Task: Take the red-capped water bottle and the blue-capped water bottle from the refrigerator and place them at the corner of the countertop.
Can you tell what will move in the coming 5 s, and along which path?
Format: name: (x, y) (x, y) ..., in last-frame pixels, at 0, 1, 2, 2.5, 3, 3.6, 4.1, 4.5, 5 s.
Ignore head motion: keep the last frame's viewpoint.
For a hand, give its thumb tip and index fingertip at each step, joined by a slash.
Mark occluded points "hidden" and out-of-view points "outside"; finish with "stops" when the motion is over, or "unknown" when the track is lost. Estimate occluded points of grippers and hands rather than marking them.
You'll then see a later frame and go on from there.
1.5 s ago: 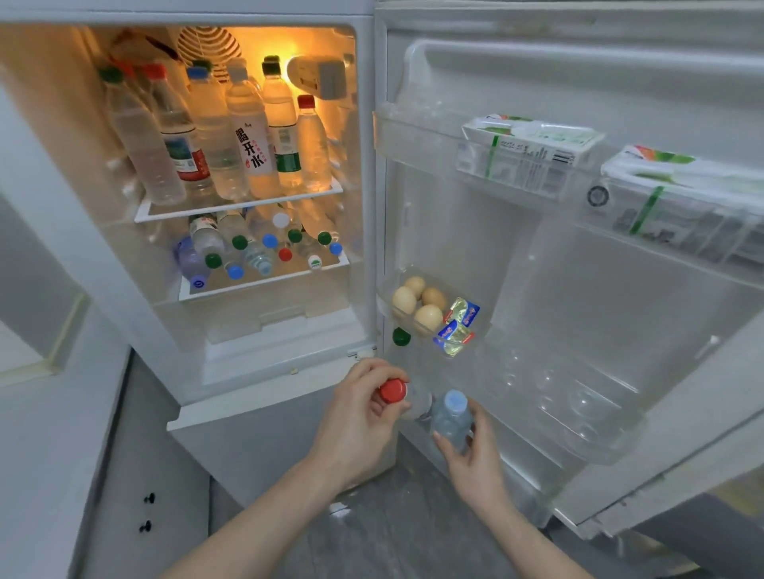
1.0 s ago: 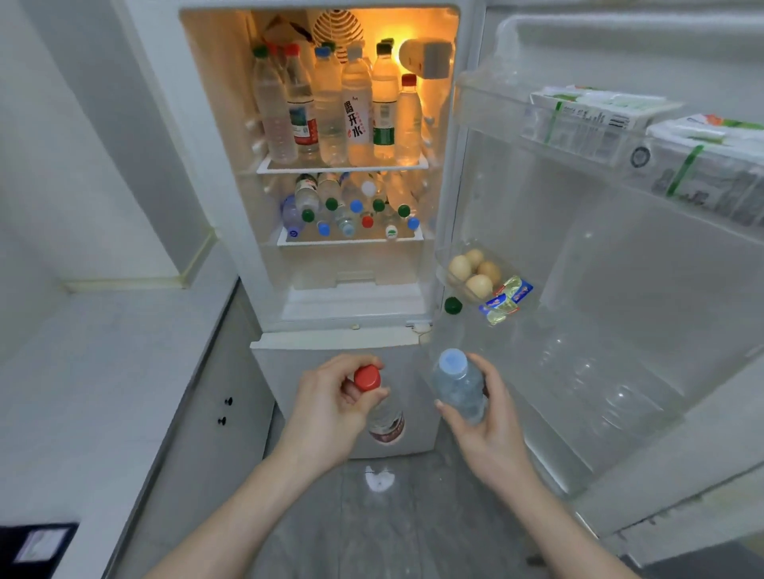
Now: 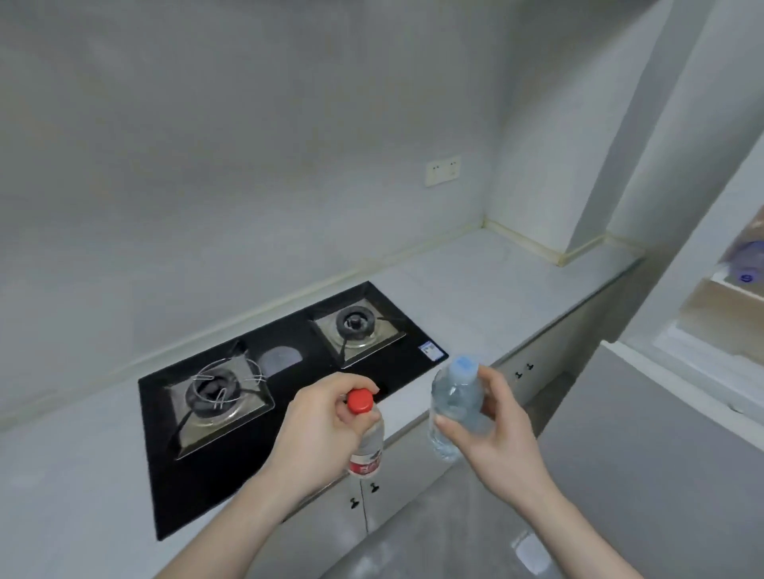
red-capped water bottle with red label: (364, 439) outside outside outside outside outside outside outside outside
pale blue water bottle with light blue cap: (455, 408) (78, 432) outside outside outside outside outside outside outside
left hand: (374, 415)/(378, 394) outside outside outside outside outside outside outside outside
right hand: (434, 421)/(458, 373) (38, 462)/(22, 404) outside outside outside outside outside outside outside

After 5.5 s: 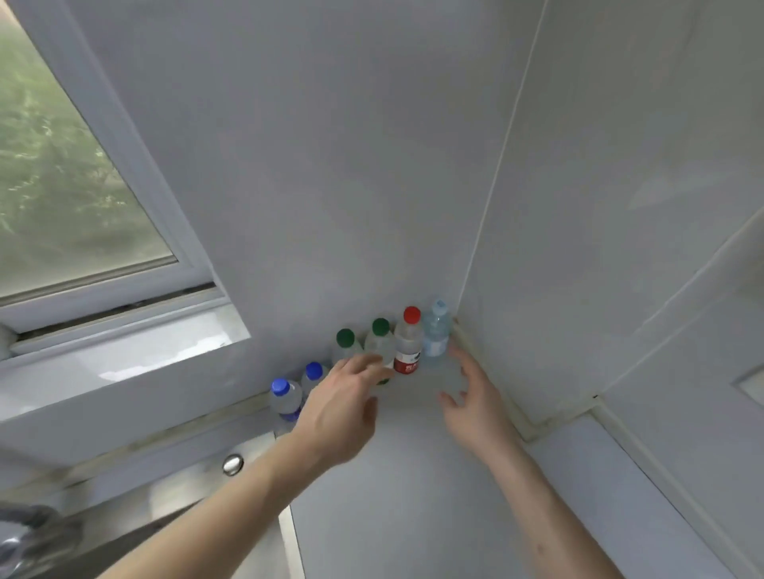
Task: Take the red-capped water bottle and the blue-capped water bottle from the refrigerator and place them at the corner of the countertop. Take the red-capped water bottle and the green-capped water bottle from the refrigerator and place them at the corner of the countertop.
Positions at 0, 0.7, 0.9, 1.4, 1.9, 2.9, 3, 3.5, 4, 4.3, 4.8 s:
left hand: (367, 399)/(392, 371) outside outside unknown
right hand: (442, 397)/(451, 352) outside outside unknown

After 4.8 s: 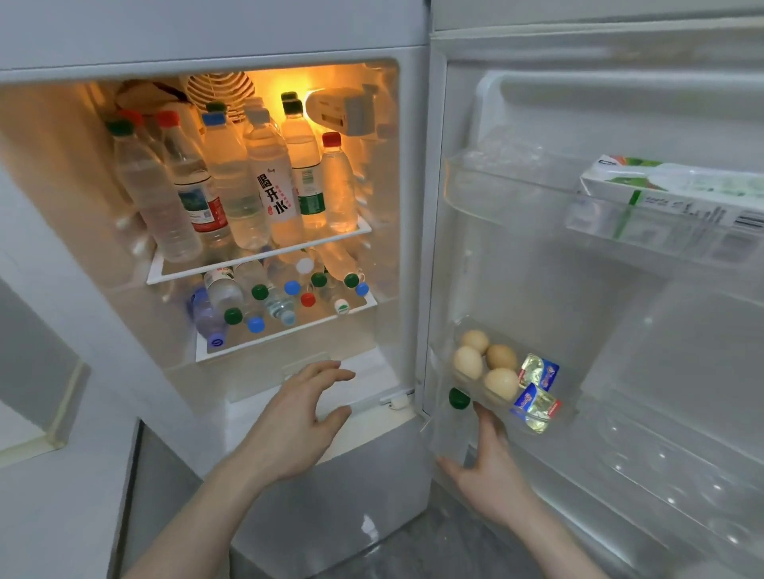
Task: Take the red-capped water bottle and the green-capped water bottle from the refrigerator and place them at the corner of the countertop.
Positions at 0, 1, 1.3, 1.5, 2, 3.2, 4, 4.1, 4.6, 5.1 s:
red-capped clear bottle without label: (338, 184) (337, 192) (338, 196) (338, 213) (343, 365) hidden hidden hidden hidden hidden
green-capped clear bottle without label: (452, 429) (435, 435) (435, 436) (433, 435) (445, 442) outside hidden hidden hidden hidden
left hand: (346, 400)/(353, 369) (345, 161)/(333, 135) (342, 167)/(331, 145) (342, 189)/(331, 166) (343, 347)/(337, 326) unknown
right hand: (439, 457)/(466, 398) (425, 427)/(438, 404) (423, 425)/(436, 402) (422, 424)/(431, 399) (435, 436)/(431, 410) outside unknown

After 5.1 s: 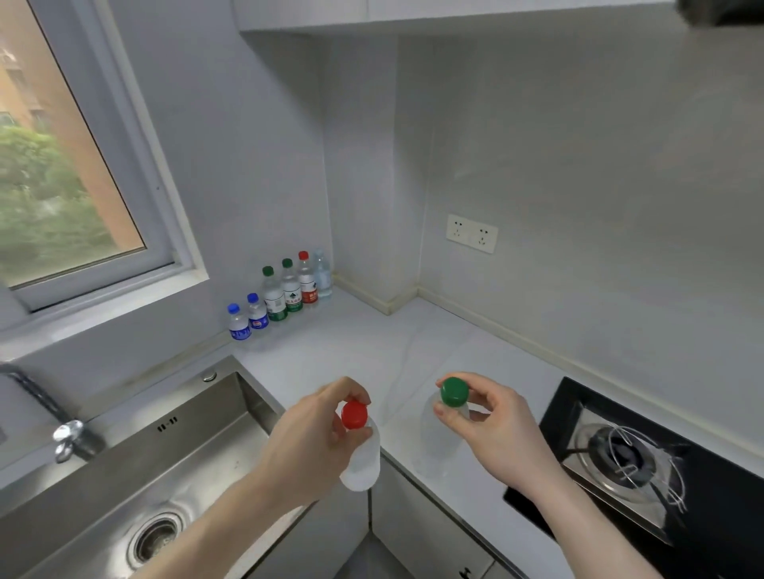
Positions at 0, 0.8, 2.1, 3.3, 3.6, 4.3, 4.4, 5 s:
red-capped clear bottle without label: (358, 449) (280, 357) (252, 318) (246, 315) (244, 305) (241, 296) (241, 296) hidden
green-capped clear bottle without label: (444, 427) (348, 342) (305, 305) (261, 307) (259, 303) (259, 303) (259, 303) hidden
left hand: (371, 423)/(369, 404) (290, 343)/(285, 331) (247, 313)/(249, 308) (243, 307)/(240, 305) (242, 302)/(238, 292) (275, 315)/(275, 300) (285, 316)/(287, 299) (377, 375)/(396, 356)
right hand: (441, 407)/(442, 391) (342, 326)/(345, 315) (299, 300)/(297, 290) (253, 297)/(256, 289) (266, 296)/(268, 277) (320, 319)/(319, 297) (329, 325)/(331, 301) (428, 409)/(452, 372)

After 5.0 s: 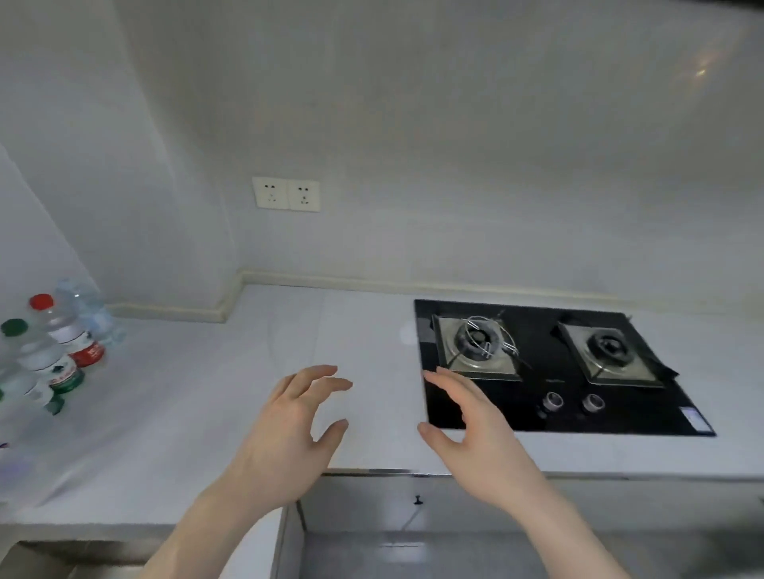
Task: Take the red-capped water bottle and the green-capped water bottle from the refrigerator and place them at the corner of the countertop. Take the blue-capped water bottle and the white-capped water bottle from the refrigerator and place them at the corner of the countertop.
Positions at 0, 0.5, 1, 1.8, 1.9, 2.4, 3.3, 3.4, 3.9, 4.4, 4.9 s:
left hand: (338, 418)/(347, 383) (685, 491)/(711, 459) outside outside outside outside unknown
right hand: (418, 422)/(419, 368) outside outside unknown

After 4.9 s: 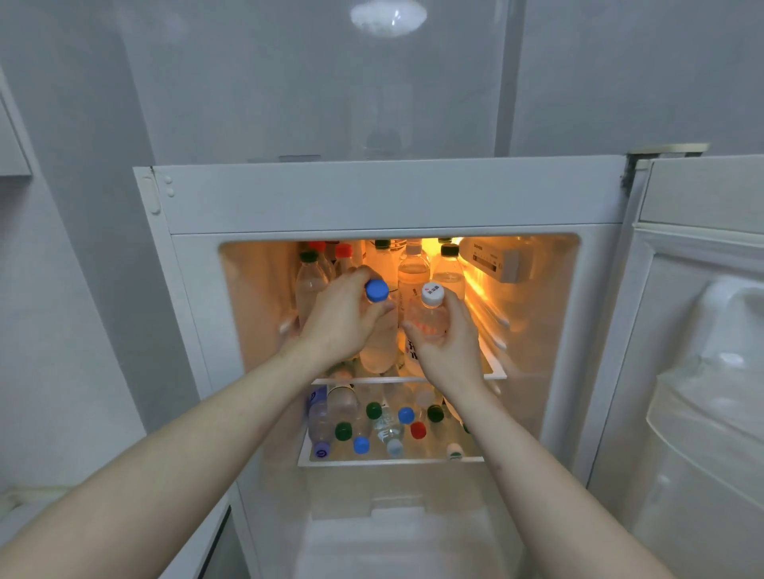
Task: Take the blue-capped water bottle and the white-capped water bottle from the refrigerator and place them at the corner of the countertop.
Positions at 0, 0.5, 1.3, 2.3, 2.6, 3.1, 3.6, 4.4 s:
blue-capped clear bottle without label: (378, 328) (270, 452) hidden hidden hidden hidden hidden hidden
white-capped bottle with black Chinese lettering: (425, 333) (370, 424) outside hidden hidden hidden hidden hidden
left hand: (391, 298)/(379, 289) (270, 398)/(263, 387) unknown
right hand: (406, 321)/(424, 290) (346, 407)/(368, 350) outside unknown

